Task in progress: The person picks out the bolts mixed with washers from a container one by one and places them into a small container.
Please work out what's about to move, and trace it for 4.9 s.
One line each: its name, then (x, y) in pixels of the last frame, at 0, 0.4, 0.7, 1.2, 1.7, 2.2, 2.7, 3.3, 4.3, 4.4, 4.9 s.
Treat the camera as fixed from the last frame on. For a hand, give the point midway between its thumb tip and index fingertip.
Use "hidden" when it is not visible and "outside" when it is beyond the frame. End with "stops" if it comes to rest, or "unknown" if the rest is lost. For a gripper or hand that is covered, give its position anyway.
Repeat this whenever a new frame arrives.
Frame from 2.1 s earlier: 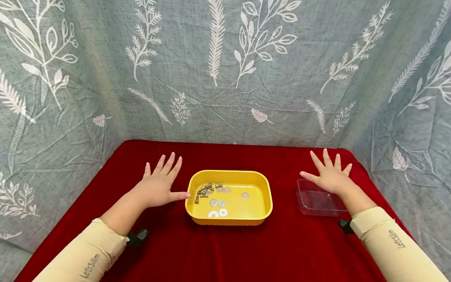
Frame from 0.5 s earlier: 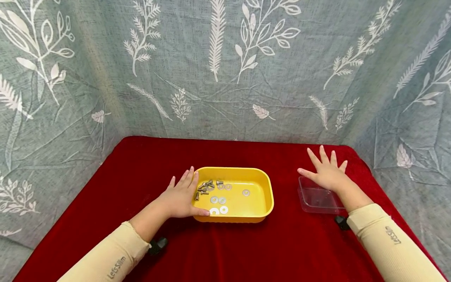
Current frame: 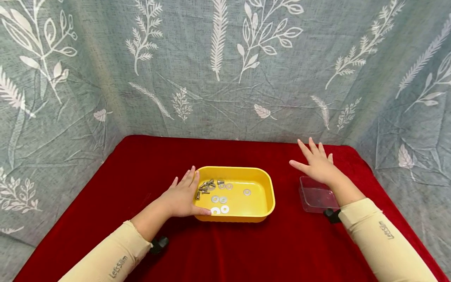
right hand: (283, 150) (265, 148) (242, 150) (219, 158) (214, 167) (212, 179) (214, 183) (212, 185) (214, 190) (214, 190) (214, 182)

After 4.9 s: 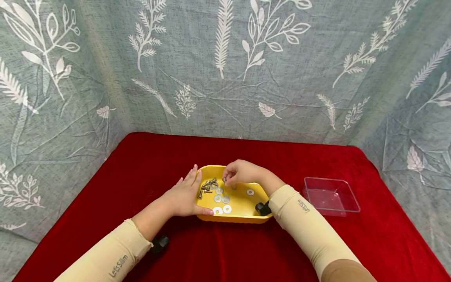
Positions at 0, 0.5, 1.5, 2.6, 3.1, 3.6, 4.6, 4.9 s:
small metal bolt: (225, 179) (228, 173) (266, 157) (318, 163) (319, 170) (322, 177) (306, 194) (306, 194)
right hand: (216, 181) (219, 176) (255, 159) (305, 165) (308, 172) (310, 178) (294, 165) (280, 161)

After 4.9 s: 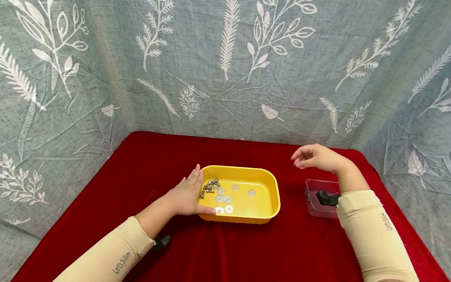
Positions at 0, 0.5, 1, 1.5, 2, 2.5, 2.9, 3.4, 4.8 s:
right hand: (282, 163) (256, 161) (233, 165) (218, 177) (209, 184) (206, 182) (207, 183) stops

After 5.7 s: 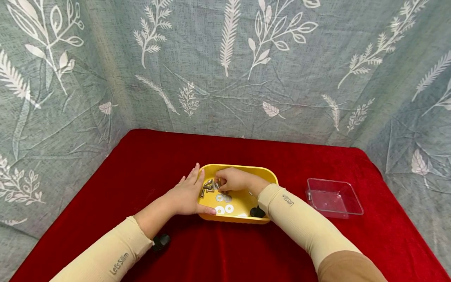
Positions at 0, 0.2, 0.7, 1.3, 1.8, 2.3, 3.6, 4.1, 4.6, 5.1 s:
small metal bolt: (216, 185) (217, 185) (218, 181) (229, 171) (246, 161) (280, 156) (336, 176) (329, 184) (327, 210) (327, 210)
right hand: (209, 187) (210, 187) (210, 182) (219, 173) (237, 164) (267, 157) (319, 174) (319, 178) (316, 173) (303, 163)

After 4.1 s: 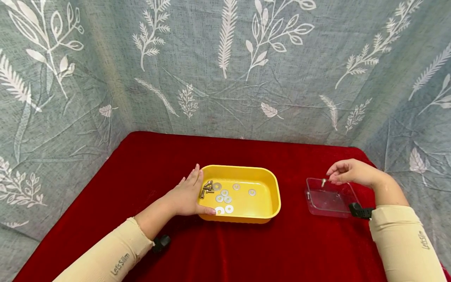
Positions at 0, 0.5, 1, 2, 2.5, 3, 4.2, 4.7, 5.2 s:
small metal bolt: (323, 183) (320, 208) stops
right hand: (318, 177) (315, 173) (301, 163) (244, 158) (217, 168) (210, 176) (204, 185) stops

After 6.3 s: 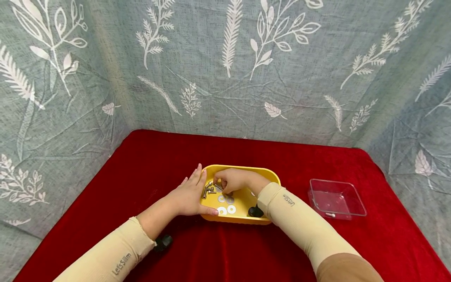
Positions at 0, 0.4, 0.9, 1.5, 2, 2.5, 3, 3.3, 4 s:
small metal bolt: (218, 186) (218, 186) (220, 185) (220, 180) (236, 166) (270, 153) (306, 159) (322, 169) (331, 183)
right hand: (209, 188) (210, 188) (211, 188) (212, 180) (227, 167) (260, 156) (294, 162) (310, 170) (319, 183)

